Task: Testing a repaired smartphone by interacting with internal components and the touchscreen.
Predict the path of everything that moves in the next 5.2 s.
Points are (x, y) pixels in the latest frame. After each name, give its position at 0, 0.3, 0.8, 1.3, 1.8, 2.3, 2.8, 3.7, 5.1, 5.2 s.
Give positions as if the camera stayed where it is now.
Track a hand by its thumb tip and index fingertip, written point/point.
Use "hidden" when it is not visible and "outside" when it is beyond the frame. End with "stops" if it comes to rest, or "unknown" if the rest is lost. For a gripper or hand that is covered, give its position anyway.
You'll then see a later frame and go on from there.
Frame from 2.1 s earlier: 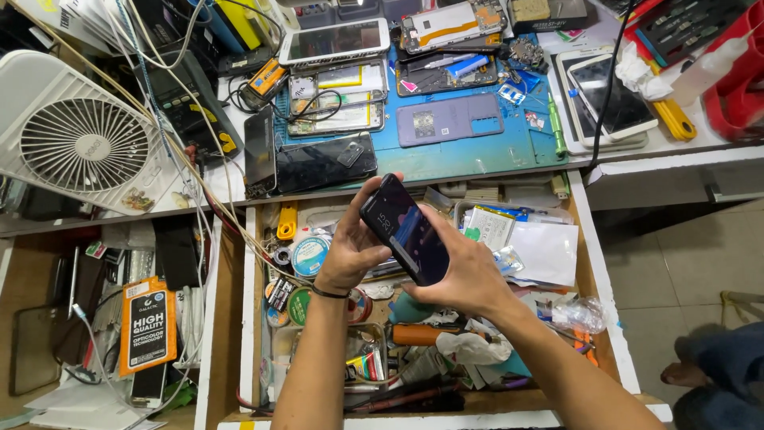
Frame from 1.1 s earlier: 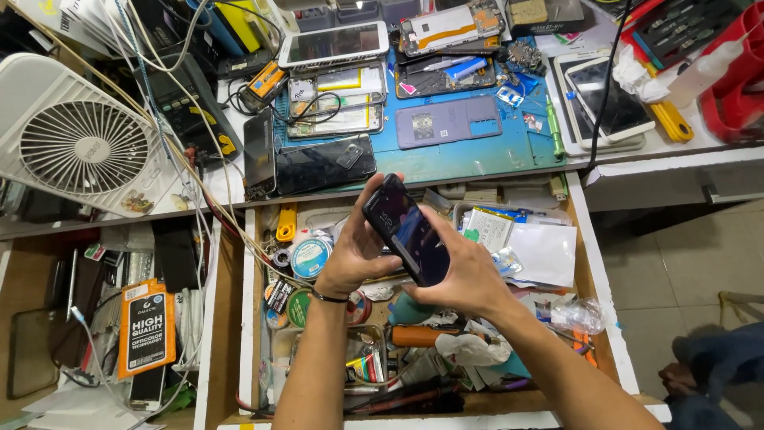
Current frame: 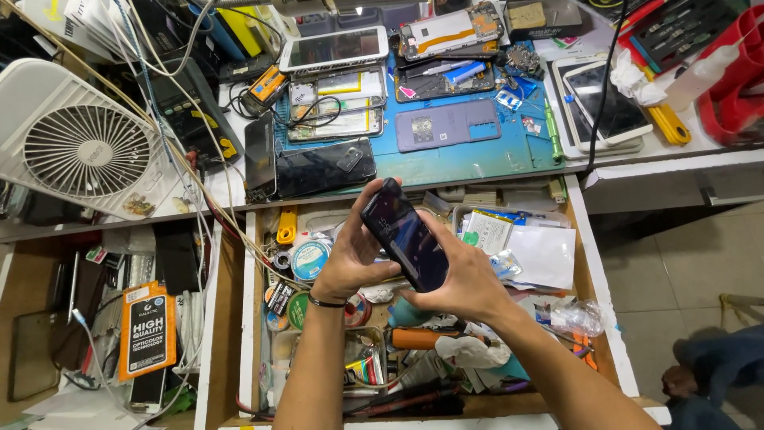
black smartphone with exposed back: (405, 235) (403, 236) (402, 236) (403, 237) (403, 240) (403, 238) (418, 217) (452, 195) (478, 199) (525, 189)
left hand: (407, 272)/(380, 179) (406, 274)/(380, 179) (403, 275)/(376, 179) (398, 269)/(377, 179) (396, 269)/(376, 183) (399, 271)/(379, 185) (371, 237)/(362, 170) (448, 258)/(436, 206) (430, 263)/(434, 207) (384, 260)/(370, 205)
right hand: (401, 299)/(414, 209) (398, 301)/(410, 210) (401, 301)/(410, 211) (400, 303)/(411, 212) (398, 304)/(409, 213) (398, 303)/(410, 211) (413, 277)/(426, 200) (426, 253)/(470, 176) (447, 237)/(479, 177) (480, 219)/(521, 170)

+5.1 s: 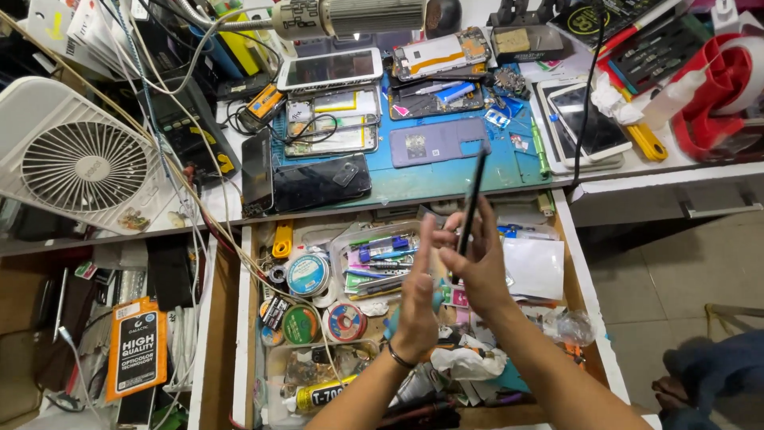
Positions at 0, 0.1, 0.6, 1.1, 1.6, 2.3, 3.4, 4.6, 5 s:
black smartphone with exposed back: (469, 213) (513, 202) (509, 198) (497, 192) (427, 218) (348, 236) (374, 233) (438, 231) (461, 241)
left hand: (424, 273)/(427, 220) (379, 271)/(365, 218) (382, 259)/(377, 211) (419, 256)/(408, 212) (432, 260)/(424, 232) (352, 258)/(370, 199) (393, 245)/(379, 210) (469, 276)/(427, 216) (480, 289)/(437, 222)
right hand: (439, 249)/(469, 191) (471, 232)/(509, 185) (469, 224)/(512, 182) (453, 235)/(512, 181) (413, 261)/(465, 199) (456, 279)/(515, 217) (445, 299)/(445, 220) (458, 255)/(428, 208) (475, 274)/(424, 208)

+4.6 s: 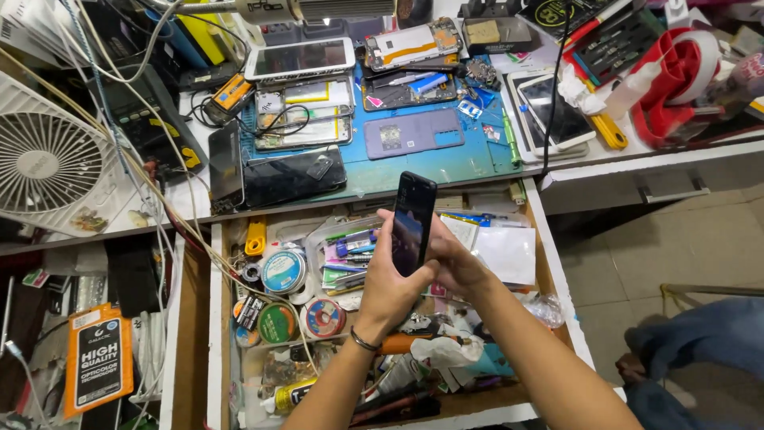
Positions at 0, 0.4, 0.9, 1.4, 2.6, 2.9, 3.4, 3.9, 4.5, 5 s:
black smartphone with exposed back: (412, 223) (434, 233) (437, 234) (338, 244) (349, 222) (361, 230) (390, 241) (393, 245) stops
left hand: (443, 268)/(401, 208) (454, 280)/(410, 214) (453, 280)/(410, 215) (379, 246)/(324, 203) (374, 241)/(361, 198) (365, 254)/(387, 209) (395, 264)/(414, 234) (399, 271)/(412, 248) (404, 279)/(418, 252) (401, 270)/(416, 245)
right hand: (432, 246)/(402, 200) (448, 265)/(397, 201) (457, 272)/(400, 198) (491, 211)/(475, 157) (447, 254)/(381, 218) (444, 215)/(456, 230) (439, 223)/(453, 234) (432, 227)/(449, 238) (453, 234)/(470, 236) (443, 244)/(449, 229)

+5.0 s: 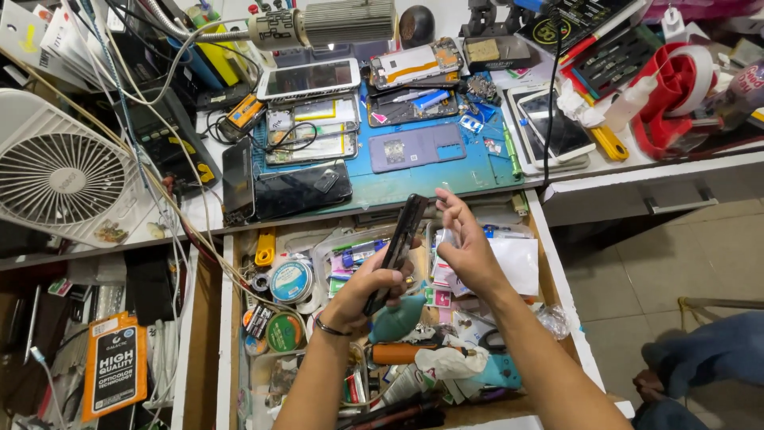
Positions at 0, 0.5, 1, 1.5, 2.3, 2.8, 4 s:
black smartphone with exposed back: (396, 253) (401, 257) (397, 255) (394, 252) (425, 240) (389, 225) (382, 280)
left hand: (402, 277)/(418, 253) (409, 283)/(424, 260) (405, 280)/(418, 258) (406, 274)/(415, 245) (446, 282)/(402, 220) (421, 266)/(358, 214) (361, 296)/(349, 201)
right hand: (444, 252)/(450, 237) (446, 248)/(453, 246) (448, 243)/(465, 245) (443, 257)/(443, 224) (440, 267)/(400, 218) (421, 252)/(378, 250) (407, 265)/(381, 291)

